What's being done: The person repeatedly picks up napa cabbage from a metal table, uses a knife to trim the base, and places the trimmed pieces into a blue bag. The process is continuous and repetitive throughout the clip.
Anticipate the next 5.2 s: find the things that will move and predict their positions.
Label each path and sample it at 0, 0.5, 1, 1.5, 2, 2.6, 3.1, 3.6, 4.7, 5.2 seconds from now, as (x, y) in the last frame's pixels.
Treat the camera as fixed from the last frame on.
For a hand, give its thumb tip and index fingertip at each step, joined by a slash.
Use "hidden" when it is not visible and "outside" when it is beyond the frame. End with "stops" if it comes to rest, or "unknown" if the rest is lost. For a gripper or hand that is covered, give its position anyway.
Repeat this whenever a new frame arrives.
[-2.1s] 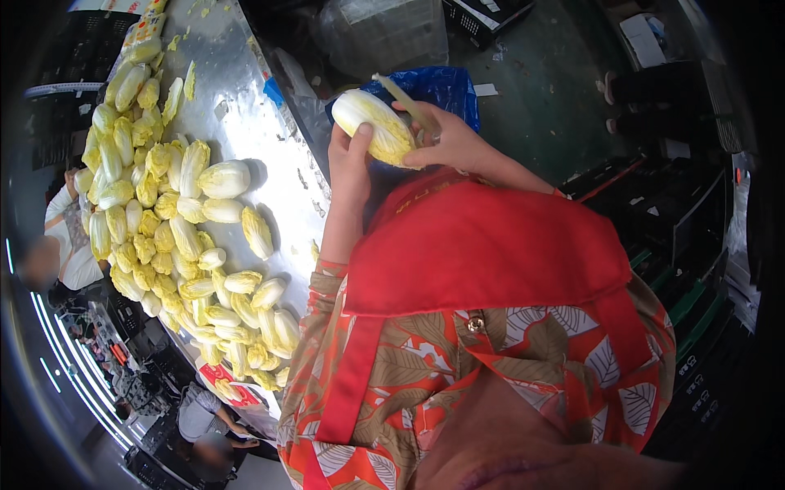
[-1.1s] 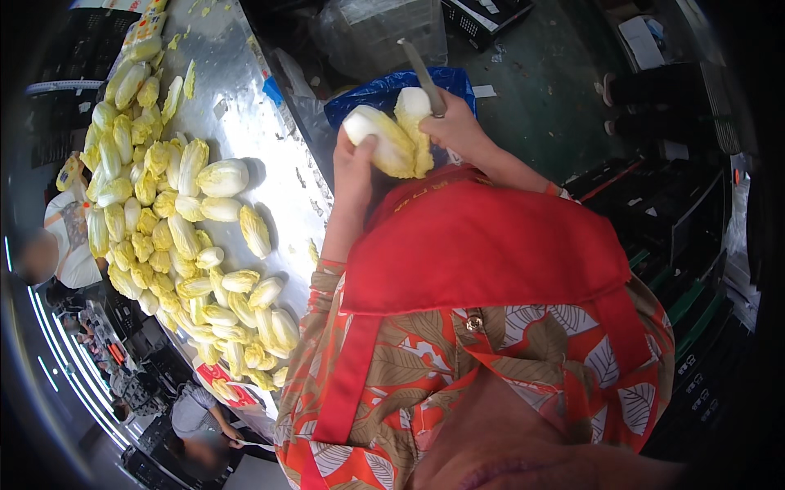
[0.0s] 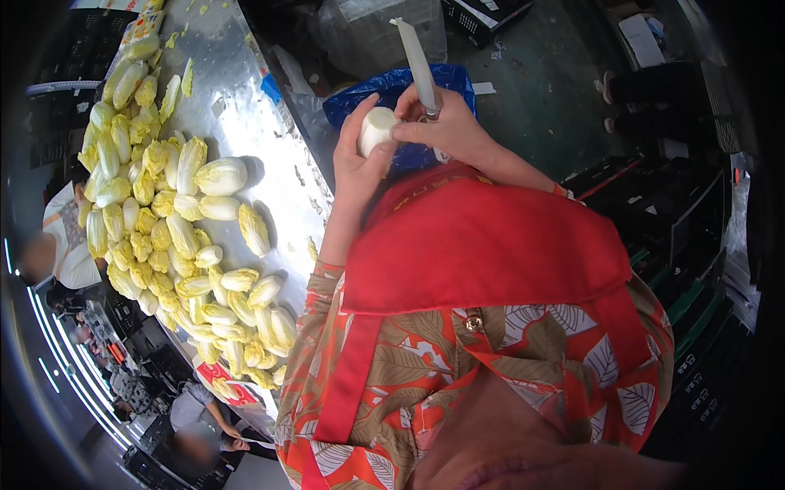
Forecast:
knife: (421, 76) (426, 97) (479, 90) (381, 108) (397, 102) (392, 110) (390, 114) (411, 91) (431, 122) (433, 131)
small napa cabbage: (378, 135) (373, 146) (327, 141) (375, 142) (381, 145) (386, 144) (386, 141) (357, 160) (201, 328) hidden
cabbage leaf: hidden (390, 167) (423, 156) hidden hidden hidden hidden hidden hidden hidden
cabbage leaf: hidden hidden hidden hidden hidden hidden (412, 158) (420, 119) hidden hidden
left hand: (393, 139)/(374, 100) (367, 141)/(368, 105) (289, 125)/(313, 112) (339, 116)/(361, 102) (361, 118)/(366, 106) (395, 141)/(363, 104) (400, 138)/(362, 105) (362, 144)/(362, 125) (215, 320)/(196, 334) (238, 186)/(224, 147)
right hand: (394, 135)/(400, 116) (407, 161)/(417, 141) (446, 156)/(445, 136) (385, 158)/(385, 110) (406, 137)/(395, 113) (411, 136)/(402, 113) (410, 136)/(402, 122) (428, 110)/(429, 92) (441, 144)/(440, 145) (442, 150)/(443, 149)

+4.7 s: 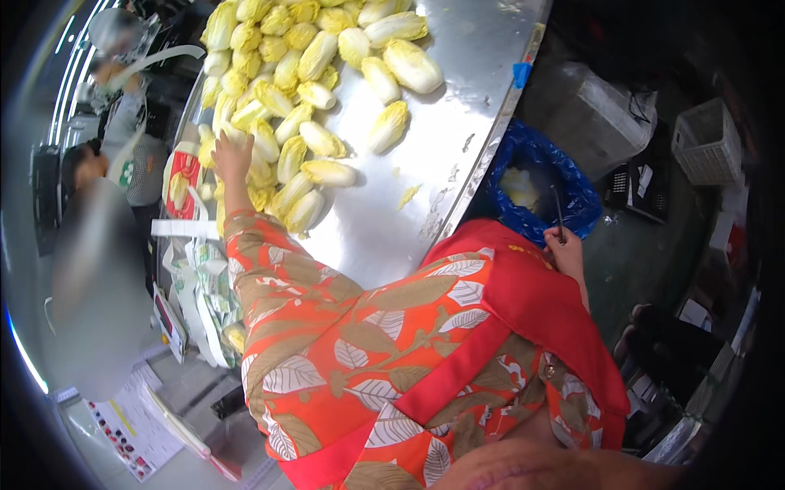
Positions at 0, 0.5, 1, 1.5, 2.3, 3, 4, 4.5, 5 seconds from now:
knife: (559, 218) (554, 224) (552, 215) (530, 224) (525, 229) (535, 228) (547, 223) (589, 207) (585, 211)
plump napa cabbage: (413, 66) (421, 72) (502, 142) (530, 215) (529, 226) (533, 221) (541, 206) (543, 219) (536, 212)
left hand: (250, 141)/(221, 131) (405, 85)/(435, 53) (504, 168)/(510, 123) (531, 236)/(539, 204) (528, 246)/(533, 222) (527, 240)/(535, 213) (540, 227)/(543, 188) (551, 215)/(555, 188) (535, 213)/(534, 190)
right hand: (549, 236)/(546, 236) (546, 241)/(545, 240) (550, 227)/(552, 220) (542, 233)/(543, 231) (534, 242)/(539, 235) (542, 238)/(543, 232) (547, 240)/(545, 238) (575, 206)/(561, 195) (568, 212)/(557, 205)

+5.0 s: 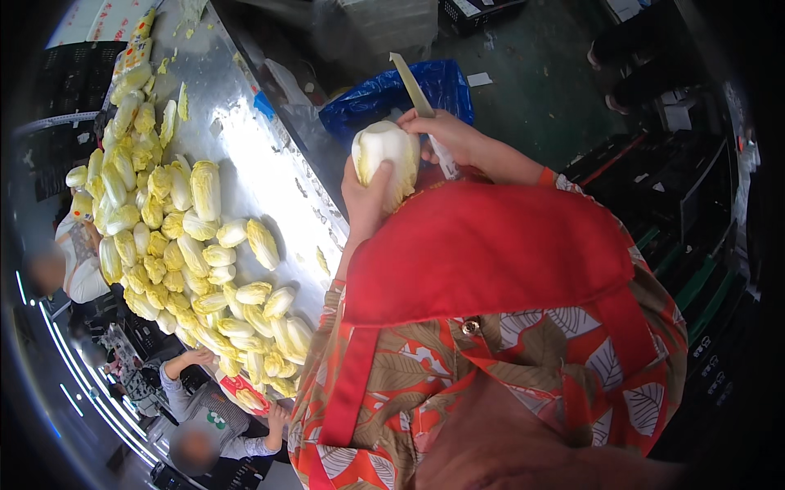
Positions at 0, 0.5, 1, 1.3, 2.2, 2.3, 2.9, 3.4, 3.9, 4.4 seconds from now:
knife: (418, 102) (440, 94) (423, 78) (412, 82) (415, 92) (405, 92) (410, 92) (443, 56) (384, 97) (389, 100)
plump napa cabbage: (385, 163) (336, 152) (350, 150) (378, 136) (381, 165) (381, 163) (391, 157) (342, 160) (366, 153) (383, 157)
cabbage leaf: hidden hidden hidden hidden (411, 163) (411, 152) (420, 146) (434, 121) hidden hidden
left hand: (387, 163)/(372, 147) (321, 150)/(318, 138) (325, 150)/(341, 133) (374, 140)/(353, 107) (380, 160)/(362, 126) (376, 160)/(361, 130) (396, 163)/(370, 130) (328, 154)/(331, 132) (350, 141)/(353, 123) (358, 145)/(362, 128)
right hand: (406, 125)/(398, 129) (440, 129)/(428, 131) (405, 114)/(398, 97) (392, 135)/(383, 98) (407, 151)/(408, 131) (407, 137)/(398, 116) (411, 135)/(396, 110) (433, 93)/(434, 84) (378, 142)/(376, 114) (394, 136)/(385, 112)

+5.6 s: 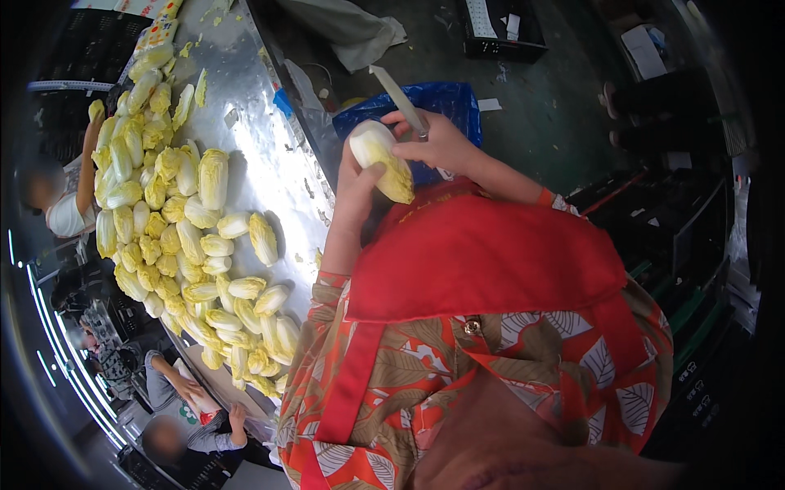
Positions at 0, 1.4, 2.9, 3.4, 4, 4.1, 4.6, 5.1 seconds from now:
knife: (401, 102) (436, 108) (427, 122) (499, 87) (406, 111) (407, 112) (414, 116) (451, 87)
plump napa cabbage: (383, 160) (392, 165) (400, 182) (349, 168) (388, 171) (390, 173) (396, 179) (357, 163)
cabbage leaf: hidden hidden hidden hidden hidden hidden (415, 164) (441, 135)
left hand: (381, 165)/(369, 127) (411, 185)/(390, 134) (398, 169)/(407, 145) (329, 147)/(345, 135) (401, 162)/(384, 143) (403, 165)/(387, 147) (388, 158)/(388, 144) (347, 154)/(343, 130)
right hand: (397, 150)/(387, 123) (417, 158)/(404, 129) (425, 180)/(429, 173) (464, 117)/(467, 115) (411, 158)/(392, 138) (413, 160)/(394, 142) (414, 166)/(407, 150) (450, 119)/(447, 102)

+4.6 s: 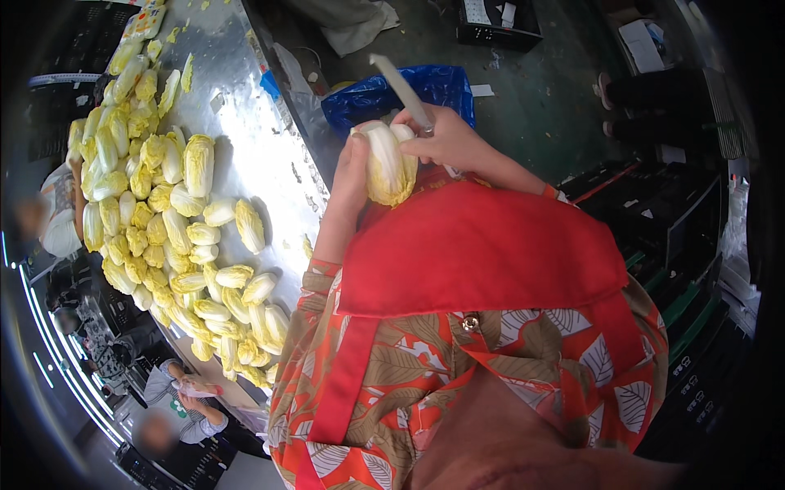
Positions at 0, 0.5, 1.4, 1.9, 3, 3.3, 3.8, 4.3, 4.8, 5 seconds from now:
knife: (406, 97) (444, 69) (436, 78) (400, 106) (390, 104) (389, 103) (403, 104) (422, 121) (424, 129) (430, 127)
plump napa cabbage: (386, 162) (345, 146) (361, 157) (375, 153) (389, 149) (370, 163) (343, 158) (221, 268) (219, 328) (218, 328)
cabbage leaf: (406, 147) (433, 118) hidden hidden hidden hidden hidden hidden hidden hidden
cabbage leaf: hidden hidden hidden hidden (408, 161) (420, 136) hidden hidden hidden hidden
left hand: (378, 140)/(378, 126) (335, 136)/(331, 113) (349, 144)/(349, 115) (388, 152)/(373, 116) (398, 156)/(374, 117) (374, 167)/(370, 123) (348, 146)/(337, 126) (217, 252)/(203, 266) (237, 310)/(213, 324) (236, 334)/(219, 350)
right hand: (405, 149)/(398, 132) (442, 101)/(439, 85) (433, 116)/(430, 93) (391, 161)/(381, 132) (404, 141)/(393, 120) (419, 125)/(408, 109) (413, 132)/(408, 114) (431, 145)/(424, 135) (436, 151)/(429, 143) (443, 152)/(436, 144)

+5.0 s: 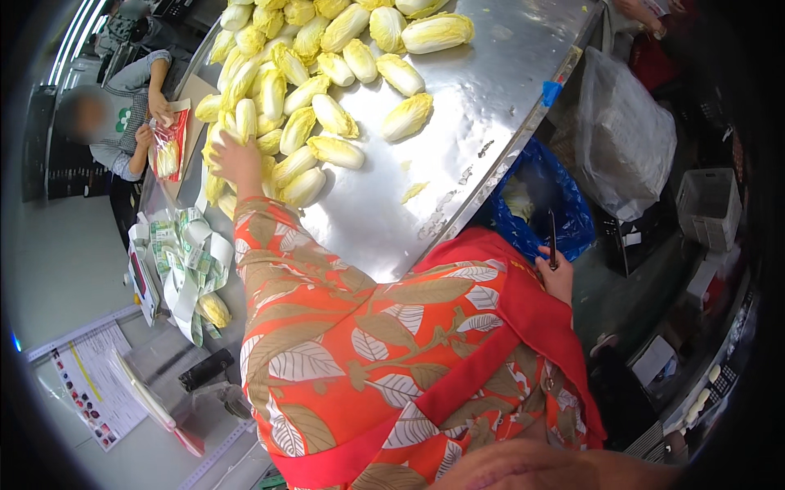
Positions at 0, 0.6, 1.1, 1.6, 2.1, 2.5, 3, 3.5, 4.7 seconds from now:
knife: (552, 240) (552, 234) (545, 233) (548, 233) (545, 236) (537, 239) (547, 235) (587, 230) (534, 233)
pale napa cabbage: hidden hidden hidden (270, 50) (269, 48) (265, 62) (337, 93) (551, 231) (548, 234)
left hand: (251, 141)/(223, 132) (236, 98)/(215, 95) (286, 97)/(267, 91) (266, 83)/(255, 64) (268, 84)/(268, 66) (273, 103)/(265, 76) (334, 95)/(327, 71) (554, 235)/(559, 206) (534, 253)/(545, 220)
right hand: (538, 260)/(539, 250) (541, 256)/(541, 247) (537, 254)/(537, 244) (537, 256)/(538, 246) (536, 259)/(537, 250) (532, 266)/(536, 258) (537, 253)/(536, 247) (564, 237)/(563, 212) (541, 253)/(541, 252)

